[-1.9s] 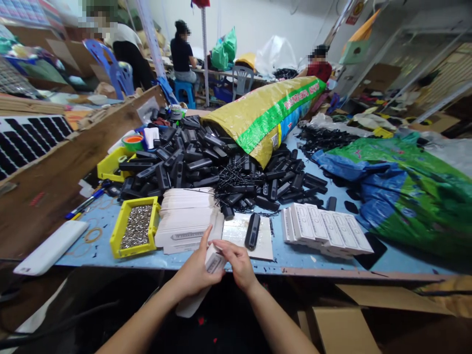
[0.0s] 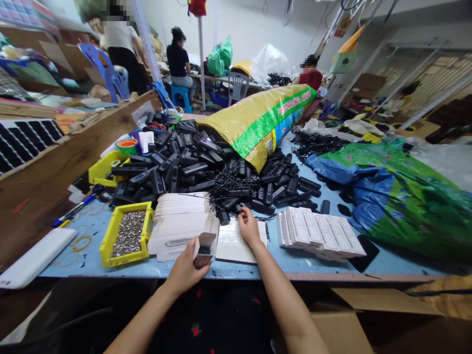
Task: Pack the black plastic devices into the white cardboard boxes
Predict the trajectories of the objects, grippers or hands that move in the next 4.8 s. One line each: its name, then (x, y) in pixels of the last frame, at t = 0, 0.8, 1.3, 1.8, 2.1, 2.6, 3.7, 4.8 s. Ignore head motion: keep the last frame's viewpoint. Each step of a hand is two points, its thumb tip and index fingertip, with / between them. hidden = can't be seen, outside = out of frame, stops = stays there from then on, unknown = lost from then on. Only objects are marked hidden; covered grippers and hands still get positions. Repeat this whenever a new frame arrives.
white cardboard box: (204, 251) (206, 252) (207, 248) (339, 230) stops
black plastic device: hidden hidden hidden hidden (271, 190) (236, 243) (251, 237) (249, 238)
white cardboard box: hidden hidden hidden hidden hidden (183, 242) (185, 245) (188, 284)
left hand: (207, 260)/(200, 236) (211, 258)/(208, 236) (211, 246)/(198, 225) (134, 236)/(135, 240) (134, 233)/(135, 233) (212, 250)/(213, 246) (184, 255)/(186, 246) (202, 273)/(208, 256)
right hand: (240, 214)/(237, 211) (213, 242)/(210, 228) (199, 272)/(212, 231) (323, 221)/(331, 213) (265, 190)/(273, 186) (239, 233)/(239, 227) (251, 224)/(261, 218) (219, 249)/(213, 248)

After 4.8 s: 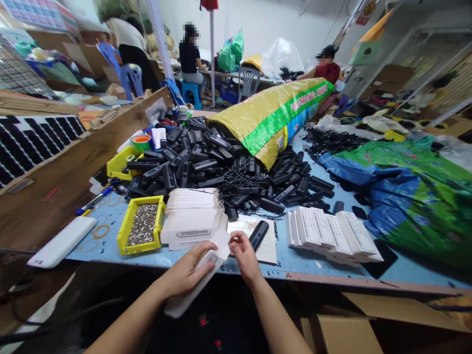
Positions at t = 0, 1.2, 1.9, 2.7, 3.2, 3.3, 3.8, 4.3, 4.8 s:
black plastic device: (257, 236) (242, 239) (208, 243) hidden hidden hidden hidden hidden hidden
white cardboard box: (198, 276) (215, 241) (209, 244) (213, 243) (215, 243) (214, 246) (306, 224) stops
black plastic device: hidden hidden hidden hidden hidden hidden hidden (254, 197) (243, 230)
left hand: (211, 267)/(217, 250) (208, 246)/(205, 239) (210, 256)/(203, 233) (217, 251)/(215, 233) (222, 249)/(209, 220) (220, 243)/(207, 221) (148, 227)/(149, 228) (150, 229)/(147, 227) (220, 241)/(218, 240)
right hand: (228, 245)/(222, 243) (227, 251)/(243, 232) (256, 213)/(255, 212) (222, 235)/(221, 226) (213, 249)/(209, 232) (206, 264)/(218, 228) (295, 212)/(298, 201) (264, 202)/(263, 196) (241, 235)/(241, 221)

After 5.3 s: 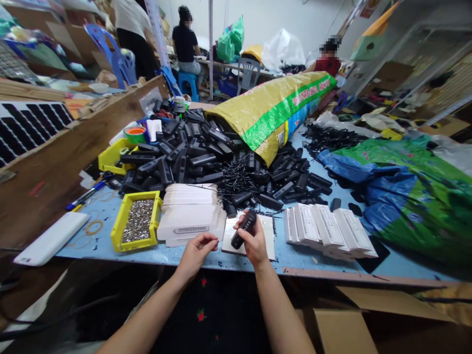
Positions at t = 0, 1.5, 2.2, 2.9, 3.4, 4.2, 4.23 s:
black plastic device: (244, 229) (258, 234) (256, 235) (256, 234) (243, 240) hidden hidden
white cardboard box: (191, 231) (191, 232) (206, 257) (202, 264) (211, 242) (214, 236) (214, 236)
left hand: (217, 241)/(217, 240) (192, 242)/(194, 238) (208, 273)/(215, 259) (201, 243)/(197, 224) (211, 254)/(197, 234) (217, 247)/(210, 220) (217, 247)/(211, 222)
right hand: (239, 231)/(244, 216) (260, 220)/(271, 215) (223, 246)/(217, 240) (255, 246)/(242, 235) (226, 253)/(240, 228) (223, 236)/(220, 229) (222, 236)/(220, 230)

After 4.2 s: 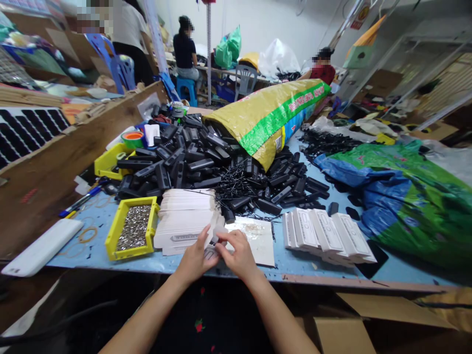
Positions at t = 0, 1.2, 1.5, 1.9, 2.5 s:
white cardboard box: (212, 242) (297, 223) (303, 227) stops
black plastic device: (268, 206) (268, 206) (268, 205) (275, 208) (255, 222)
left hand: (216, 253)/(209, 227) (155, 227)/(148, 216) (140, 228)/(139, 233) (145, 229)/(146, 228) (199, 244)/(200, 242)
right hand: (220, 242)/(218, 236) (288, 235)/(299, 216) (276, 211)/(274, 202) (278, 211)/(275, 209) (257, 230)/(257, 221)

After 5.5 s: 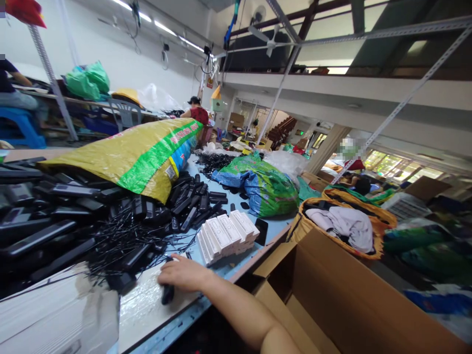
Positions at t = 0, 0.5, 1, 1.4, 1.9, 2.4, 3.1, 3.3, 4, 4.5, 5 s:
black plastic device: (168, 285) (131, 315) outside outside hidden hidden hidden hidden hidden hidden hidden
white cardboard box: hidden outside outside outside outside outside outside outside outside (82, 352) (88, 353)
thin black cord: hidden hidden hidden (177, 239) (156, 252) (99, 340) (103, 312) hidden hidden hidden hidden
right hand: (166, 291)/(161, 291) outside/(129, 302) (178, 246)/(177, 247) (178, 244)/(174, 243) (153, 261)/(151, 252) (93, 349)/(99, 344) (118, 309)/(112, 311) (134, 294)/(122, 298) (107, 330)/(101, 320) (88, 350)/(74, 349) (104, 349)/(91, 336)

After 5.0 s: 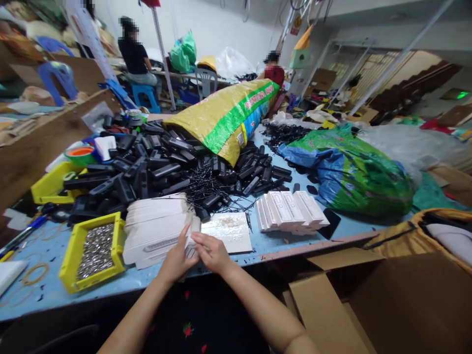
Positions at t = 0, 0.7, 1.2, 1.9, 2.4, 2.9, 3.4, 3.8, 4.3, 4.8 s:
white cardboard box: (192, 243) (279, 206) (274, 208) stops
black plastic device: (212, 201) (212, 201) (220, 197) (216, 230) (218, 231) (222, 232) (218, 226) stops
white cardboard box: hidden (162, 244) (162, 244) (162, 244) (162, 244) (165, 243) (173, 266) (172, 269) (176, 278) (172, 283)
left hand: (196, 251)/(188, 223) (102, 250)/(102, 247) (104, 255)/(104, 257) (196, 247)/(197, 247) (201, 246)/(194, 244) (180, 258)/(177, 244) (182, 257)/(189, 246) (182, 275)/(182, 244) (199, 265)/(184, 226) (187, 257)/(177, 233)
right hand: (197, 246)/(190, 235) (271, 209)/(280, 196) (218, 198)/(219, 190) (222, 219)/(223, 215) (229, 220)/(229, 218) (215, 232)/(219, 231) (198, 242)/(196, 227) (192, 257)/(196, 258) (194, 247)/(186, 240) (215, 250)/(202, 236)

